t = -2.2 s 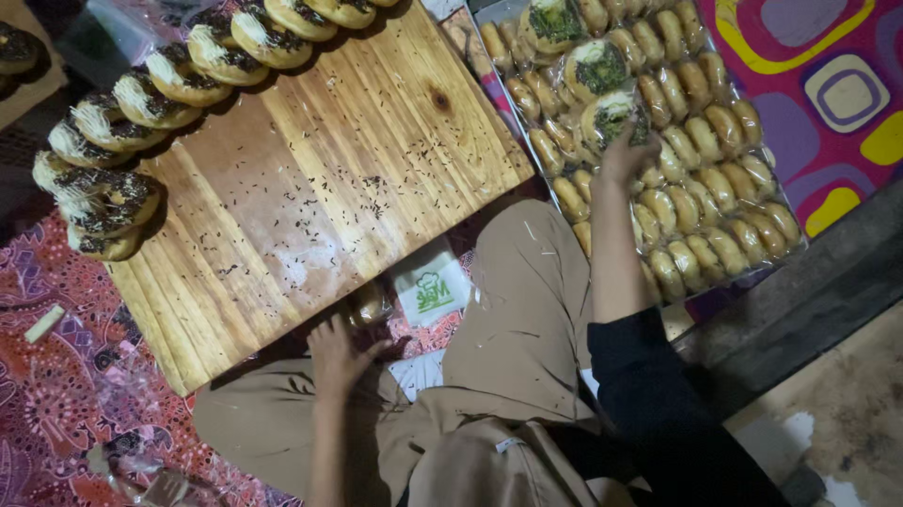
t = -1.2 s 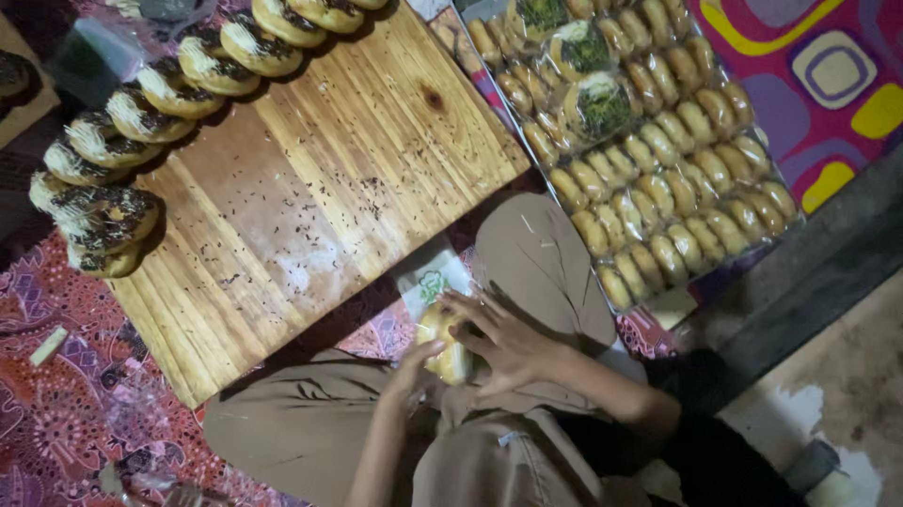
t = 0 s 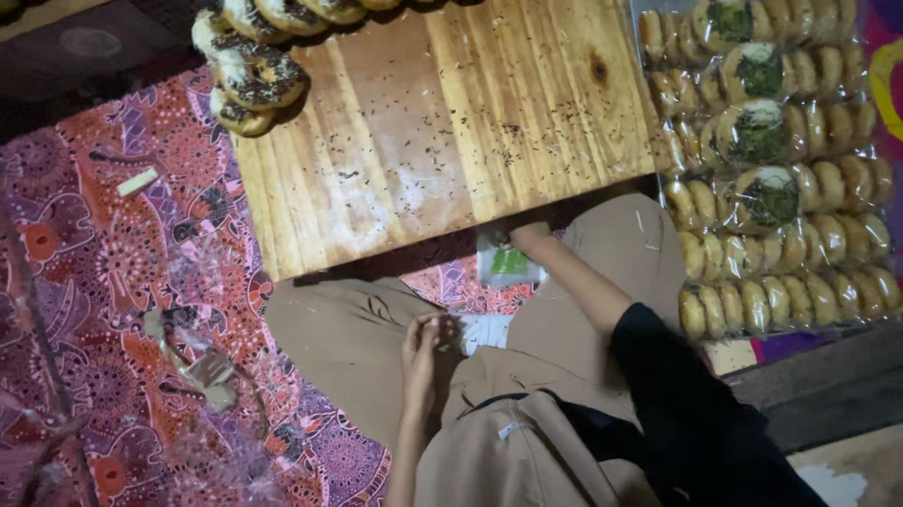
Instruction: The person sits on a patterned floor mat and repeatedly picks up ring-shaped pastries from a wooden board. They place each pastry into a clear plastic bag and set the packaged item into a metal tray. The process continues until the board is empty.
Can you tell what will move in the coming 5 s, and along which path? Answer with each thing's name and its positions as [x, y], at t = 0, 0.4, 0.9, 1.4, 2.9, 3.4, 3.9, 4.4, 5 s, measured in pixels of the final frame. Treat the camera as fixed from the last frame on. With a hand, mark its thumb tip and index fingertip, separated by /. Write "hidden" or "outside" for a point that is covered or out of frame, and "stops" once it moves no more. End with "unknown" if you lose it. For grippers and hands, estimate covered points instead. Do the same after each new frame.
ring pastry with sprinkles and cheese: [262, 79] [262, 79] [262, 79] [249, 72] [314, 271] [429, 369] [362, 350] [337, 344] [316, 338]
clear plastic bag with green logo: [508, 262] [502, 262] [396, 269] [296, 315] [296, 286] [421, 387] [362, 366] [334, 347] [319, 342]
left hand: [436, 319]/[441, 314] [483, 274]/[451, 251] [373, 269]/[331, 240] [252, 323]/[263, 310] [299, 290]/[312, 242] [401, 344]/[391, 341] [357, 396]/[343, 387] [269, 307]/[278, 312] [289, 373]/[286, 376]
right hand: [495, 204]/[501, 179] [502, 273]/[500, 268] [417, 275]/[394, 210] [238, 102]/[267, 12] [357, 299]/[345, 259] [424, 327]/[395, 301] [432, 330]/[425, 313] [347, 286]/[356, 292] [363, 314]/[368, 321]

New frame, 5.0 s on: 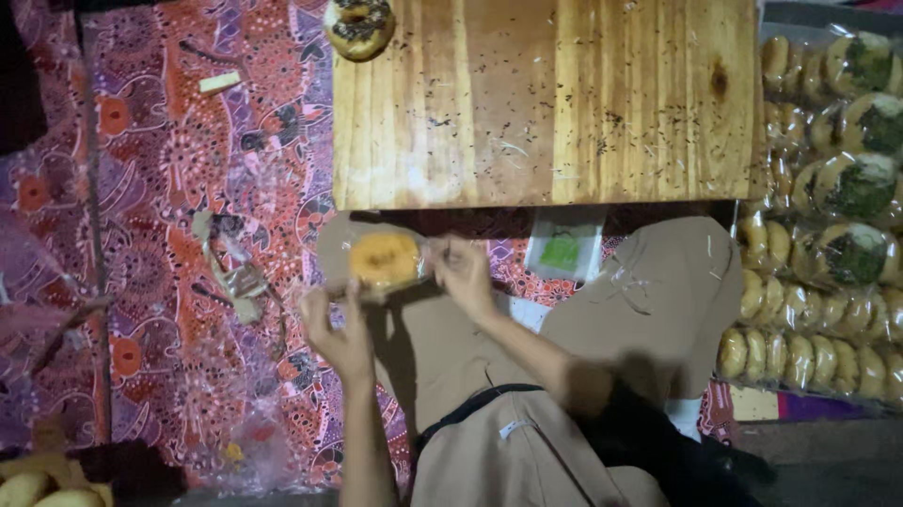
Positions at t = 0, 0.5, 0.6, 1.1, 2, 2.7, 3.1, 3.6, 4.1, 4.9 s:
ring pastry with sprinkles and cheese: [384, 259] [491, 231] [495, 227] [495, 226] [495, 226] [495, 226] [495, 226] [495, 226] [495, 226] hidden
ring pastry with sprinkles and cheese: [358, 25] [358, 25] [358, 25] [358, 25] [442, 113] [449, 229] [445, 238] [462, 235] [525, 274] [453, 327]
clear plastic bag with green logo: [387, 263] [491, 231] [495, 227] [495, 226] [495, 226] [495, 226] [495, 226] [495, 226] [495, 226] hidden
clear plastic bag with green logo: [563, 248] [563, 248] [567, 239] [578, 167] [300, 250] [369, 215] [411, 238] [473, 260] [539, 308] [453, 338]
left hand: [351, 283]/[347, 285] [464, 223]/[455, 229] [477, 222]/[467, 225] [600, 253]/[591, 223] [246, 277]/[295, 234] [339, 230]/[370, 184] [384, 225]/[399, 164] [475, 259]/[468, 188] [493, 295]/[488, 288] [403, 256]/[403, 264]
right hand: [427, 253]/[428, 261] [570, 207]/[573, 180] [565, 204]/[568, 176] [566, 264]/[566, 232] [475, 132]/[483, 46] [434, 265]/[491, 163] [470, 271]/[520, 180] [526, 246]/[594, 170] [533, 288]/[517, 228] [481, 288]/[482, 272]

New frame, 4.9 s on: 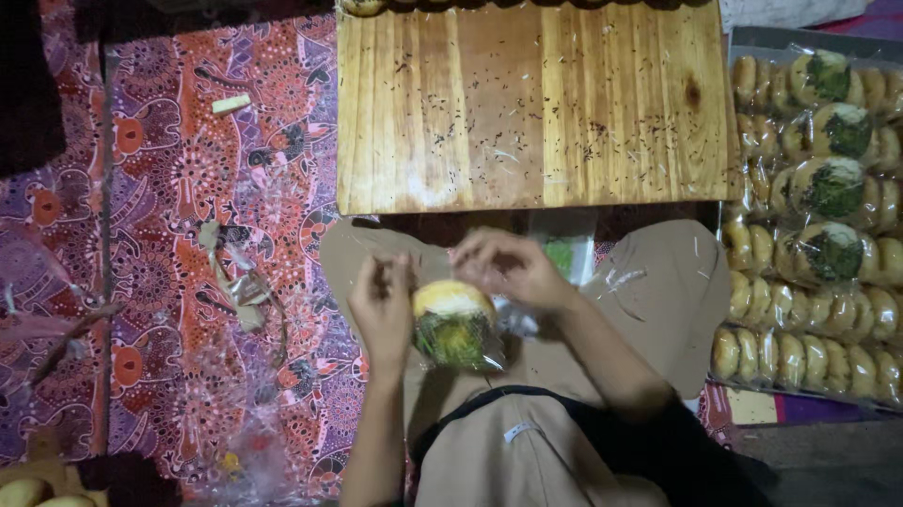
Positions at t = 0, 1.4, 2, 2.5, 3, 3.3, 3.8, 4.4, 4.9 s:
ring pastry with sprinkles and cheese: [453, 323] [703, 336] [862, 331] [852, 334] stops
ring pastry with sprinkles and cheese: outside outside outside outside outside outside outside [665, 118] [535, 260]
clear plastic bag with green logo: [454, 327] [698, 336] [861, 331] [852, 334] stops
clear plastic bag with green logo: hidden [622, 254] [622, 254] [581, 255] [592, 235] [660, 191] [436, 237] [467, 229] [451, 236]
left hand: [403, 256]/[403, 265] [676, 367]/[720, 361] [540, 315]/[544, 291] [519, 311]/[522, 289] [586, 260]/[586, 258] [633, 238]/[621, 191] [380, 229]/[402, 224] [404, 210]/[422, 203] [399, 228]/[428, 211]
right hand: [479, 286]/[480, 271] [729, 360]/[725, 326] [867, 341]/outside [563, 227]/[572, 210] [571, 289]/[566, 278] [632, 231]/[634, 198] outside [643, 168]/[708, 110] [531, 304]/[560, 246]

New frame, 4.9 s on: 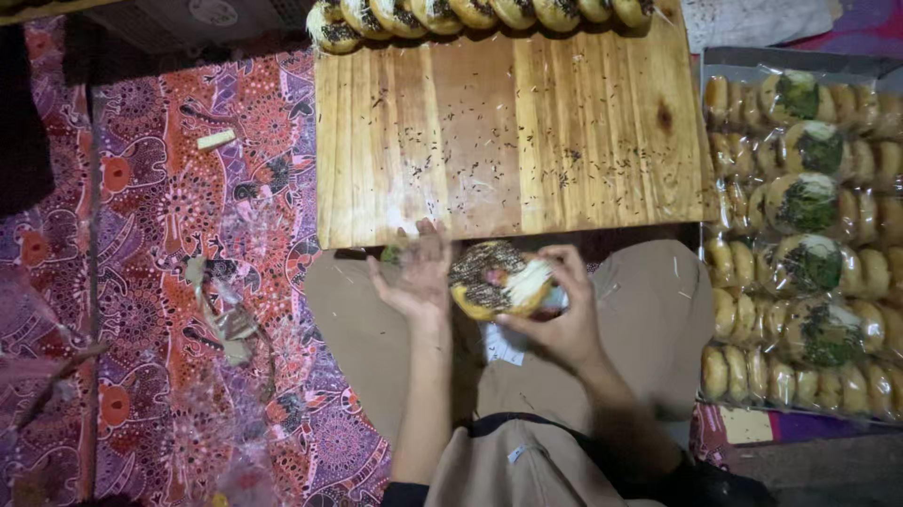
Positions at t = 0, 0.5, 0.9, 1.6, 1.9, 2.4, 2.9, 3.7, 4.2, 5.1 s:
ring pastry with sprinkles and cheese: [498, 280] [431, 262] [473, 294] [473, 359] [405, 374] [432, 357] [404, 315] [467, 260] stops
ring pastry with sprinkles and cheese: [631, 10] [631, 10] [631, 10] [631, 10] [631, 10] [631, 10] [631, 10] [631, 10] [631, 10] [599, 142]
clear plastic bag with green logo: [416, 263] [428, 257] [474, 295] [474, 362] [407, 374] [434, 361] [405, 316] [467, 260] stops
clear plastic bag with green logo: [545, 275] [545, 275] [545, 275] [545, 275] [545, 275] [545, 275] [545, 275] [543, 280] [426, 211] [438, 251]
left hand: [371, 260]/[400, 241] [421, 261]/[449, 218] [450, 296]/[438, 270] [467, 380]/[462, 369] [410, 363]/[398, 356] [371, 294]/[376, 302] [385, 328]/[382, 341] [558, 285]/[565, 281] [390, 181]/[402, 180] [399, 232]/[413, 220]
right hand: [500, 324]/[523, 265] [450, 304]/[454, 219] [481, 301]/[477, 286] [484, 372]/[477, 354] [531, 286]/[528, 271] [438, 279]/[432, 277] [451, 316]/[455, 316] [552, 314]/[541, 298] [579, 76]/[589, 61] [577, 178]/[644, 125]

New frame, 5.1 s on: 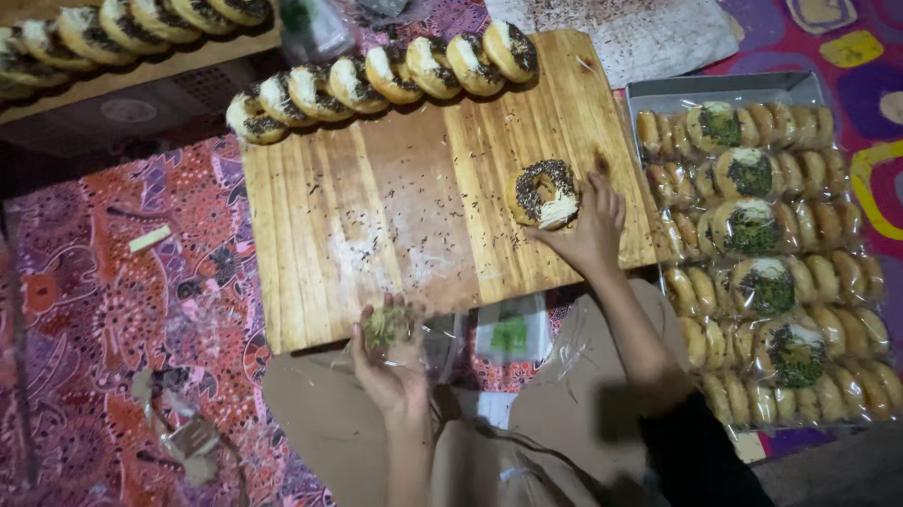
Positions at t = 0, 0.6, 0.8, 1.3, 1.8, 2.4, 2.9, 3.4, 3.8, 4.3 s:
ring pastry with sprinkles and cheese: [546, 196] [460, 343] [456, 328] [480, 258] [477, 256] [442, 373] [424, 376] [409, 379] [388, 361] [385, 363]
clear plastic bag with green logo: [402, 335] [381, 341] [386, 338] [324, 368] [346, 364] [389, 371] [370, 395] [375, 413] [373, 394] [381, 395]
left hand: [356, 330]/[370, 310] [331, 356]/[375, 302] [338, 350]/[372, 300] [274, 393]/[301, 346] [294, 382]/[322, 340] [336, 382]/[359, 333] [363, 398]/[332, 319] [365, 428]/[351, 316] [379, 395]/[377, 307] [413, 390]/[396, 310]
right hand: [530, 235]/[585, 178] [481, 382]/[485, 323] [477, 365]/[483, 307] [488, 300]/[505, 229] [471, 284]/[499, 233] [450, 415]/[456, 344] [438, 422]/[438, 349] [416, 423]/[415, 347] [410, 419]/[401, 336] [454, 364]/[441, 355]

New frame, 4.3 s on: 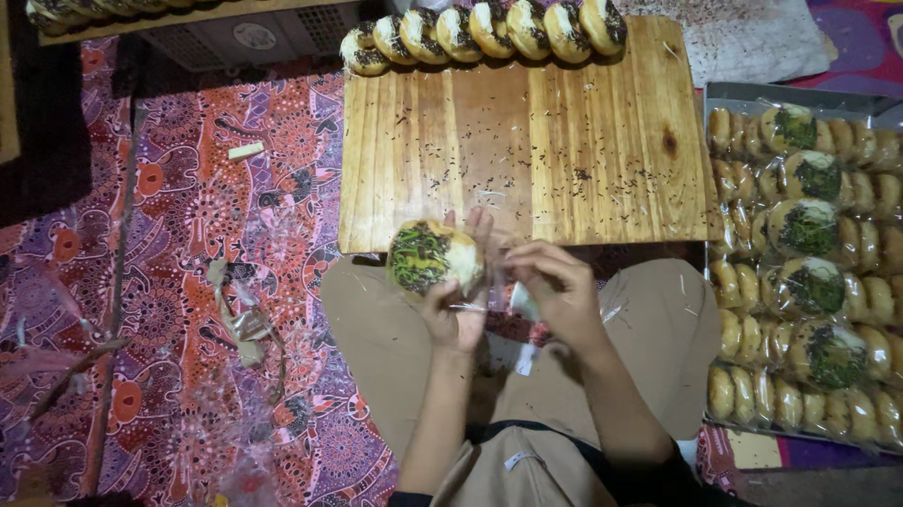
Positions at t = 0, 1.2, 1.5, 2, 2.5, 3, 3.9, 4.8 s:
ring pastry with sprinkles and cheese: [436, 259] [434, 335] [450, 361] [371, 298] [453, 290] [465, 308] [821, 455] hidden
clear plastic bag with green logo: [439, 261] [436, 335] [452, 364] [371, 301] [454, 294] [465, 308] [821, 455] hidden
left hand: [457, 287]/[451, 222] [408, 332]/[396, 325] [395, 324]/[393, 328] [348, 334]/[340, 338] [428, 298]/[424, 302] [475, 294]/[462, 293] [608, 427]/[632, 408] [508, 382]/[513, 364]
right hand: [500, 267]/[491, 256] [598, 269]/[593, 252] [491, 351]/[492, 321] [416, 295]/[416, 296] [520, 298]/[524, 301] [476, 298]/[487, 299] [860, 495]/[863, 497] [785, 357]/[871, 341]

